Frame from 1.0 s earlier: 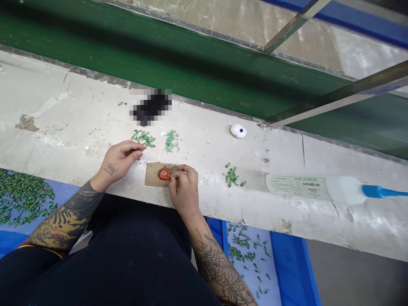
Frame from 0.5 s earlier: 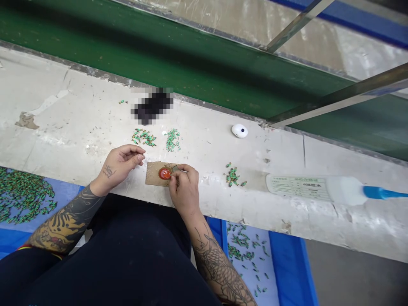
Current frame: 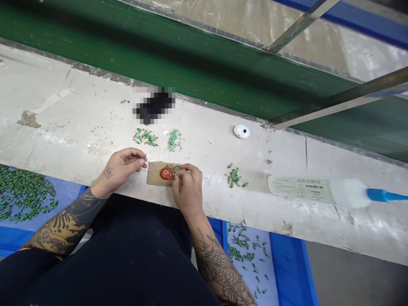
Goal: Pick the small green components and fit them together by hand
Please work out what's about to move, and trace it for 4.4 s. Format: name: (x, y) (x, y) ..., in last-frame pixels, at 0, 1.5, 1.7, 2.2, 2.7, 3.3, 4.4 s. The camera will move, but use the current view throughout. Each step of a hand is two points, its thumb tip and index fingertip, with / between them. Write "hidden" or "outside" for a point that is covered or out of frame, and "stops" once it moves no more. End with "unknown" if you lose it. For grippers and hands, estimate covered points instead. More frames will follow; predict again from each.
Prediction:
small green component body: (146, 162) (149, 174) (149, 174) (149, 175) (150, 175) (151, 178) (152, 180)
tiny green insert piece: (173, 175) (152, 175) (152, 175) (150, 176) (151, 175) (152, 179) (154, 181)
left hand: (147, 161)/(146, 157) (152, 176)/(151, 172) (153, 177)/(152, 173) (152, 178)/(151, 173) (154, 178)/(153, 172) (153, 183)/(152, 176) (155, 184)/(154, 175)
right hand: (178, 176)/(174, 176) (157, 176)/(154, 178) (156, 175)/(153, 178) (155, 175)/(151, 178) (153, 178)/(148, 178) (155, 181)/(152, 184) (155, 184)/(151, 187)

